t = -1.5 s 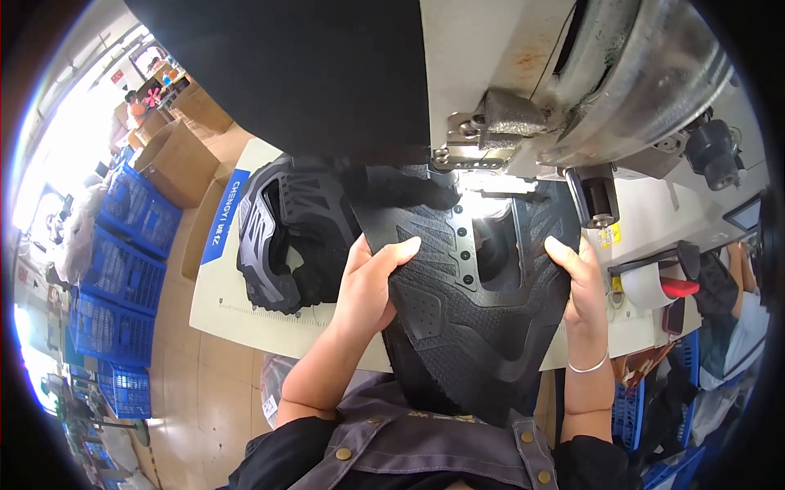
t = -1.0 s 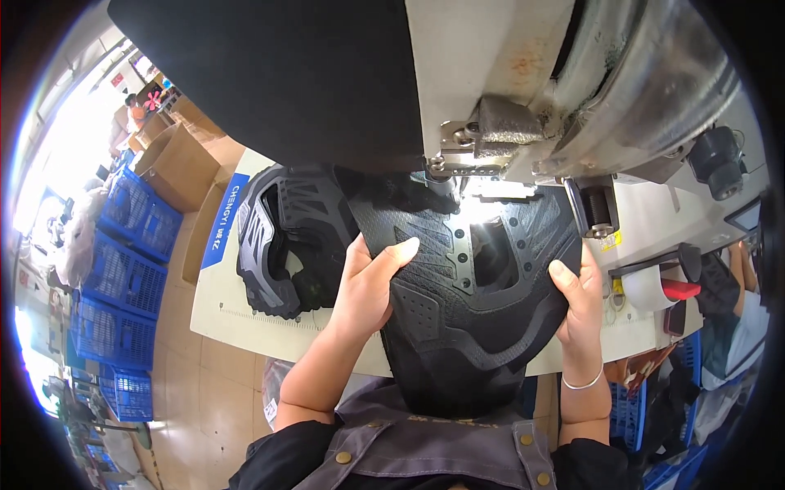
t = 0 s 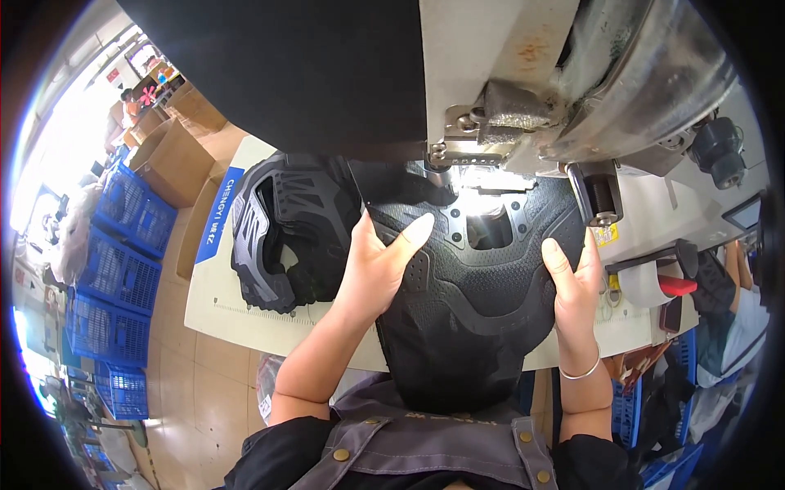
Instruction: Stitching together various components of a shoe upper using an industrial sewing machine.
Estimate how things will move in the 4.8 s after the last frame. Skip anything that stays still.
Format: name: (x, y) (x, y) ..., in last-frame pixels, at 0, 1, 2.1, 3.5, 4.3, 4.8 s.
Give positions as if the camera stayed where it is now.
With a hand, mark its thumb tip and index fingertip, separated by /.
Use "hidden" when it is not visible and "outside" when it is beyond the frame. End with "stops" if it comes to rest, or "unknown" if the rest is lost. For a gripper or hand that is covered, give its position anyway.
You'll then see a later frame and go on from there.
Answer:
black shoe upper with grey overlays: (476, 263) (479, 235) (468, 246) (473, 248) (461, 249) (449, 257)
left hand: (427, 221)/(422, 193) (400, 207)/(412, 198) (450, 252)/(457, 235) (428, 217)/(440, 223) (450, 289)/(461, 287) (416, 275)/(425, 268)
right hand: (552, 242)/(556, 213) (534, 240)/(533, 226) (557, 220)/(546, 203) (555, 229)/(552, 212) (564, 209)/(567, 188) (575, 269)/(567, 248)

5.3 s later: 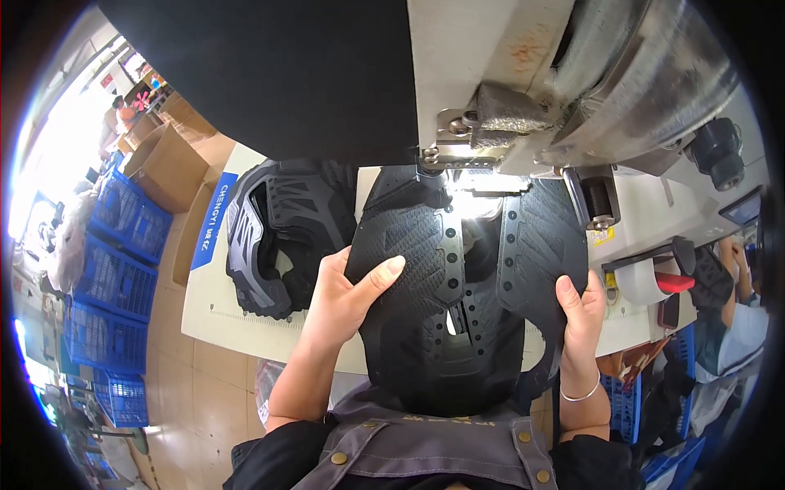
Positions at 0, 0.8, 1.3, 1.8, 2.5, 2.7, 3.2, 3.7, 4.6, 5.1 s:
black shoe upper with grey overlays: (442, 251) (431, 221) (409, 212) (288, 204) (292, 223) stops
black shoe upper with grey overlays: (454, 349) (454, 349) (454, 349) (454, 349) (454, 349) (454, 349) (457, 336) (499, 379) (456, 333) (460, 326)
left hand: (399, 261)/(404, 252) (395, 192)/(397, 190) (389, 171)/(382, 177) (237, 198)/(238, 192) (400, 303)/(372, 263) (414, 310)/(375, 254) (409, 302)/(368, 259) (394, 320)/(425, 304) (396, 226)/(405, 218) (406, 233)/(417, 226)
right hand: (564, 279)/(557, 256) (559, 218)/(550, 205) (549, 199)/(540, 189) (506, 158)/(502, 150) (510, 263)/(517, 240) (513, 262)/(518, 244) (518, 279)/(520, 254) (516, 281)/(501, 264) (553, 220)/(543, 203) (550, 228)/(542, 211)

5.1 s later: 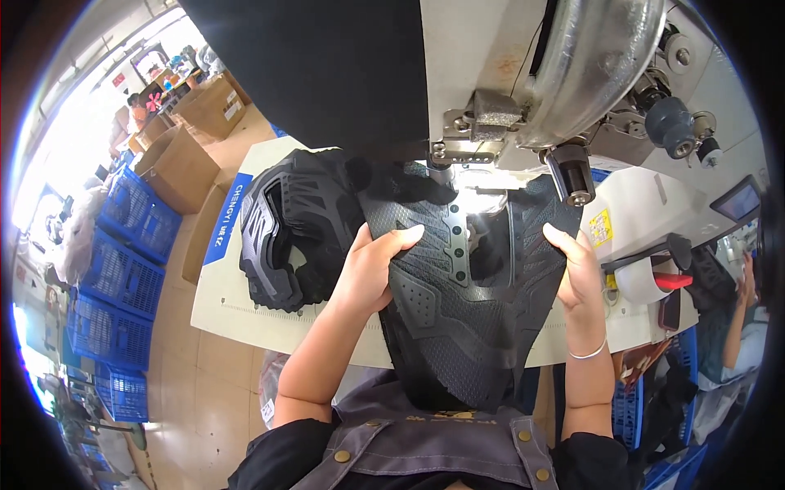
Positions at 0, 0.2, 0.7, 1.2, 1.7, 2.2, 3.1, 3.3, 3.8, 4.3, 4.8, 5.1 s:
black shoe upper with grey overlays: (464, 292) (465, 291) (465, 287) (474, 283) (476, 258) (478, 239) (474, 239) (476, 238) (458, 242) (468, 246) (469, 236) (468, 238)
left hand: (416, 228)/(426, 222) (409, 223)/(417, 217) (412, 226)/(416, 214) (431, 260)/(420, 232) (428, 231)/(419, 198) (425, 193)/(423, 169) (429, 278)/(431, 263) (445, 310)/(454, 306) (455, 254)/(470, 248) (445, 245)/(452, 235) (445, 228)/(444, 210) (442, 224)/(440, 202)
right hand: (549, 228)/(542, 212) (548, 226)/(540, 208) (546, 247)/(536, 218) (550, 261)/(550, 229) (547, 234)/(545, 215) (541, 204)/(537, 186) (532, 235)/(526, 224) (524, 252)/(517, 252) (519, 323)/(502, 332) (555, 216)/(549, 198) (552, 208)/(546, 190) (552, 216)/(546, 195)

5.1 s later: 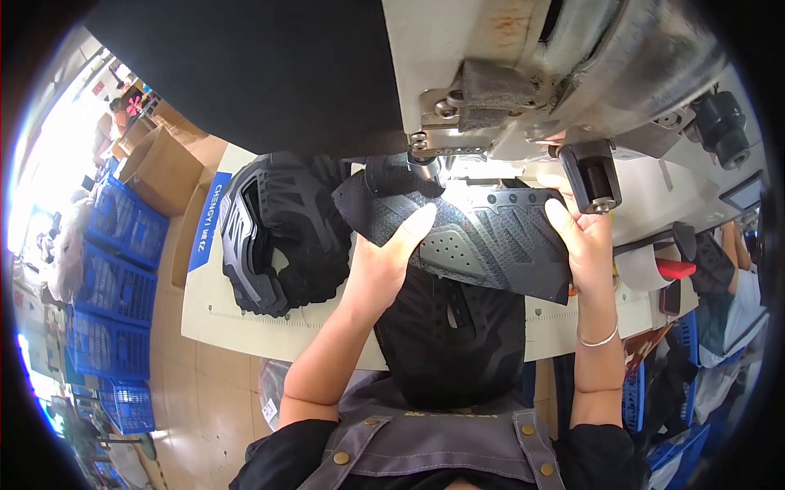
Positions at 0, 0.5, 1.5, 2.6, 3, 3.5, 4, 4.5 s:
black shoe upper with grey overlays: (460, 233) (463, 254) (441, 256) (424, 210) (407, 204) (273, 213) (284, 223) (284, 223)
left hand: (429, 219)/(427, 194) (424, 225)/(434, 247) (405, 268)/(411, 261) (388, 179)/(387, 174) (388, 166)/(391, 164) (225, 212)/(226, 208) (241, 245)/(220, 237) (419, 328)/(424, 350)
right hand: (552, 205)/(544, 181) (538, 255)/(534, 231) (562, 263)/(556, 238) (551, 199)/(542, 184) (545, 185)/(536, 174) (516, 174)/(507, 170) (516, 259)/(526, 244) (555, 207)/(544, 204)

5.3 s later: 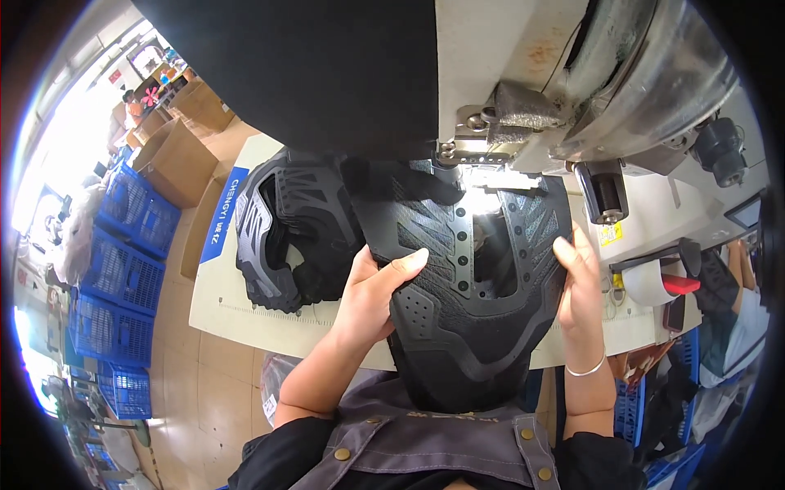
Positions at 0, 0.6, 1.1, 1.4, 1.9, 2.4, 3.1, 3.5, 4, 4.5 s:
black shoe upper with grey overlays: (472, 304) (473, 295) (482, 291) (483, 288) (484, 258) (487, 234) (482, 240) (475, 241) (470, 242) (477, 238)
right hand: (559, 238)/(547, 213) (553, 244)/(552, 213) (554, 268)/(561, 227) (559, 277)/(578, 233) (555, 244)/(569, 209) (550, 213)/(554, 184) (536, 255)/(534, 245) (519, 280)/(510, 286) (555, 214)/(548, 198) (562, 198)/(558, 185)

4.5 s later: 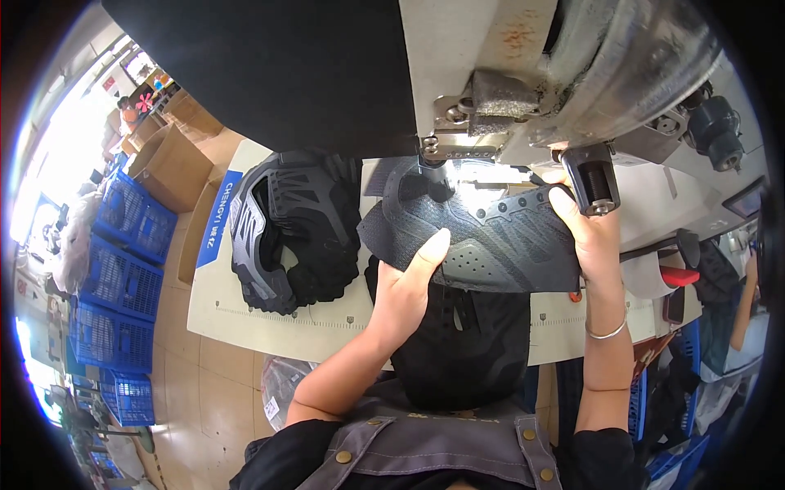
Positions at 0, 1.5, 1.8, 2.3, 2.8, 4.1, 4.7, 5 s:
black shoe upper with grey overlays: (469, 235) (456, 249) (451, 257) (443, 253) (440, 241) (416, 211) (284, 180) (297, 220)
left hand: (443, 244)/(446, 231) (444, 264)/(456, 263) (422, 269)/(428, 262) (406, 257)/(410, 251) (403, 229)/(406, 222) (402, 169)/(399, 174) (264, 158)/(262, 151) (233, 237)/(221, 233)
right hand: (556, 192)/(551, 178) (561, 208)/(558, 189) (578, 253)/(572, 232) (567, 278)/(565, 254) (567, 252)/(564, 230) (558, 194)/(553, 181) (531, 162)/(522, 157) (516, 229)/(517, 215)

